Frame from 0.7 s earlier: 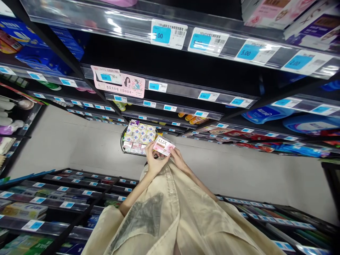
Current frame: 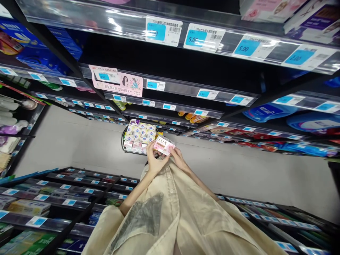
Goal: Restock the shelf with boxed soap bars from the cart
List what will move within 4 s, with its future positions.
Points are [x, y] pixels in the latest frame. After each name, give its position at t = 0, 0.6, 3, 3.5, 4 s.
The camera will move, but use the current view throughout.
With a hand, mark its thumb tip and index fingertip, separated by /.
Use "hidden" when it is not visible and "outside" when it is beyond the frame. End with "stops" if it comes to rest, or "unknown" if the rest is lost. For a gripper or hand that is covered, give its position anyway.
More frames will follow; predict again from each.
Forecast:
pink LUX soap box: [164, 146] [179, 145] hidden hidden hidden
left hand: [169, 155]/[156, 142] [170, 150]/[168, 140] unknown
right hand: [169, 148]/[164, 148] [173, 151]/[174, 140] [205, 139]/[198, 138] [208, 139]/[200, 139] [207, 142]/[200, 142]

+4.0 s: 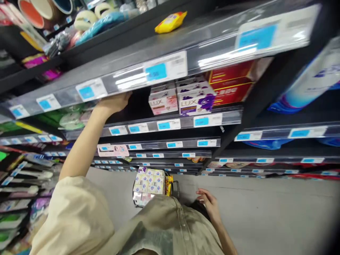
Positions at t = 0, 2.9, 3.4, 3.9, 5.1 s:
pink LUX soap box: hidden hidden [153, 191] [148, 200] [157, 201]
right hand: [200, 191]/[198, 191] [169, 210]/[174, 209] [154, 203]/[158, 186] [147, 214]/[156, 189] [164, 196]/[152, 193]

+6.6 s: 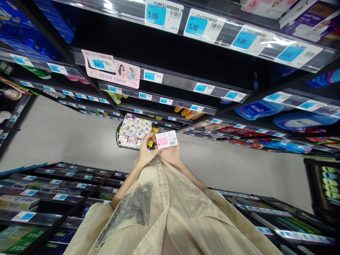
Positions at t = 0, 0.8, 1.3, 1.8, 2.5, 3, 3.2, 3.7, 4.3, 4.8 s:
pink LUX soap box: [166, 140] [159, 142] [157, 140] [159, 141] [158, 140] [157, 141] [157, 140] [157, 141] stops
left hand: [163, 148]/[154, 133] [162, 145]/[156, 132] [157, 148]/[151, 129] [158, 149]/[152, 131] [158, 147]/[148, 131] [155, 146]/[152, 138] [157, 147]/[148, 134] [149, 146]/[148, 133] [150, 141]/[148, 138] [151, 142]/[149, 137]
right hand: [173, 136]/[159, 134] [158, 147]/[160, 133] [167, 137]/[166, 133] [168, 137]/[168, 133] [167, 139]/[165, 134] [167, 141]/[164, 134] [167, 139]/[166, 132] [164, 136]/[162, 138] [163, 137]/[161, 144] [163, 137]/[161, 143]

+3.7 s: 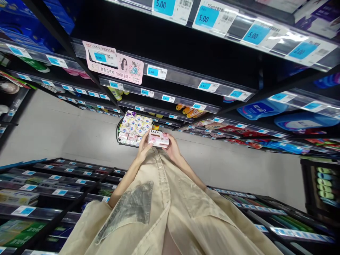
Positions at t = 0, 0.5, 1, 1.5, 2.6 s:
pink LUX soap box: [159, 139] [158, 139] [159, 140] [158, 142] outside
left hand: [151, 143]/[150, 130] [152, 139]/[149, 136] [153, 140]/[151, 135] [157, 137]/[154, 136] outside
right hand: [166, 134]/[164, 135] [164, 134]/[162, 141] [164, 135]/[162, 140] [166, 134]/[163, 135] [165, 142]/[163, 142]

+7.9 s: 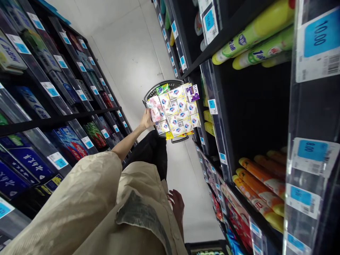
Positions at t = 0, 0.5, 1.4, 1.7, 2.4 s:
pink LUX soap box: [153, 103] [154, 101] [185, 156] [219, 217] [221, 230]
pink LUX soap box: [157, 114] [157, 105] [192, 167] [231, 235] outside
left hand: [157, 122]/[152, 110] [157, 112]/[153, 96] unknown

